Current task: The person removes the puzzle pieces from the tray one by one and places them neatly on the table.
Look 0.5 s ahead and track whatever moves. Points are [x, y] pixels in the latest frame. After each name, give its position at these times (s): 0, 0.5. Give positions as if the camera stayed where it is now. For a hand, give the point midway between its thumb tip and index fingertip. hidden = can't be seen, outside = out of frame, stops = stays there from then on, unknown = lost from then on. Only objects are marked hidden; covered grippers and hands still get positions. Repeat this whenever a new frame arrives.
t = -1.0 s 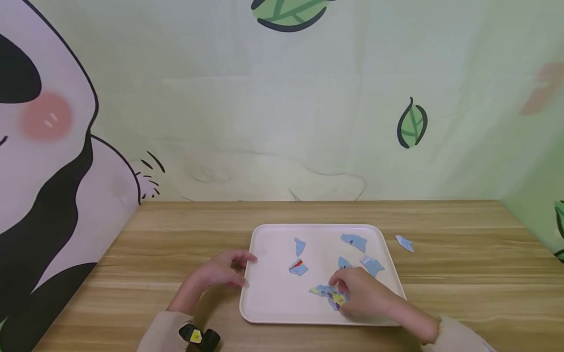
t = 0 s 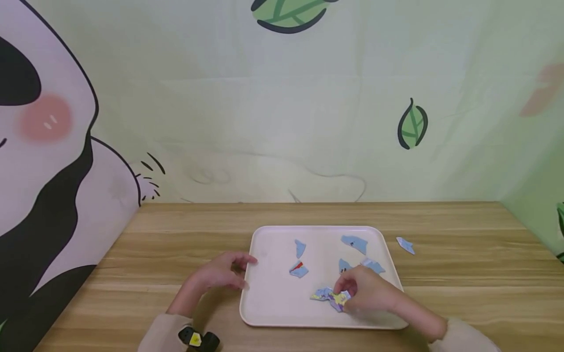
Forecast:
large blue and yellow puzzle piece: [336, 297] [348, 286]
right hand: [334, 291] [343, 279]

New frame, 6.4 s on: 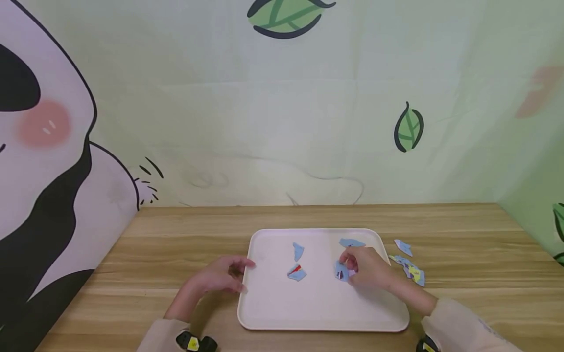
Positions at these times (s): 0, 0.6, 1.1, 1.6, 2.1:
blue puzzle piece with dark mark and white edge: [344, 272] [347, 272] [349, 270] [364, 265] [382, 258]
right hand: [338, 264] [339, 265] [341, 262] [353, 256] [371, 249]

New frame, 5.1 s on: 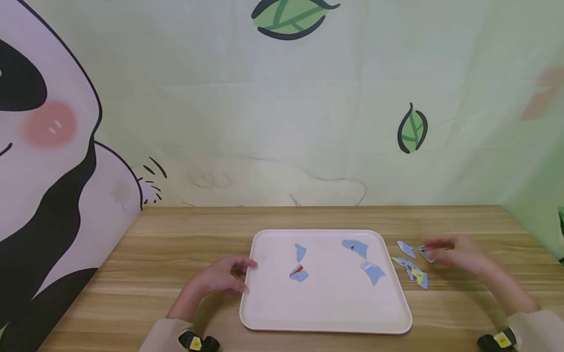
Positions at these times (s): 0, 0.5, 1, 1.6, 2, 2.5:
right hand: [410, 243] [387, 249] [368, 254] [360, 259] [358, 262] [358, 265]

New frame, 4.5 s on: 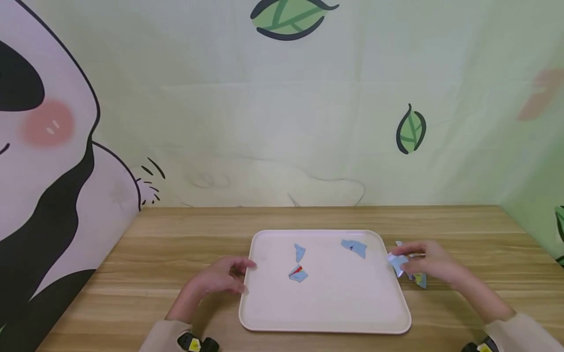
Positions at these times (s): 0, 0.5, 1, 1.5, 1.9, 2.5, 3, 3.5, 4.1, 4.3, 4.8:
blue puzzle piece with pale stripe: [398, 263] [414, 262] [430, 264] [439, 267] [440, 270] [440, 276] [441, 277] stops
right hand: [384, 253] [400, 251] [414, 255] [422, 258] [423, 260] [425, 264] [426, 265] [428, 264] [403, 254] [393, 250] [371, 241]

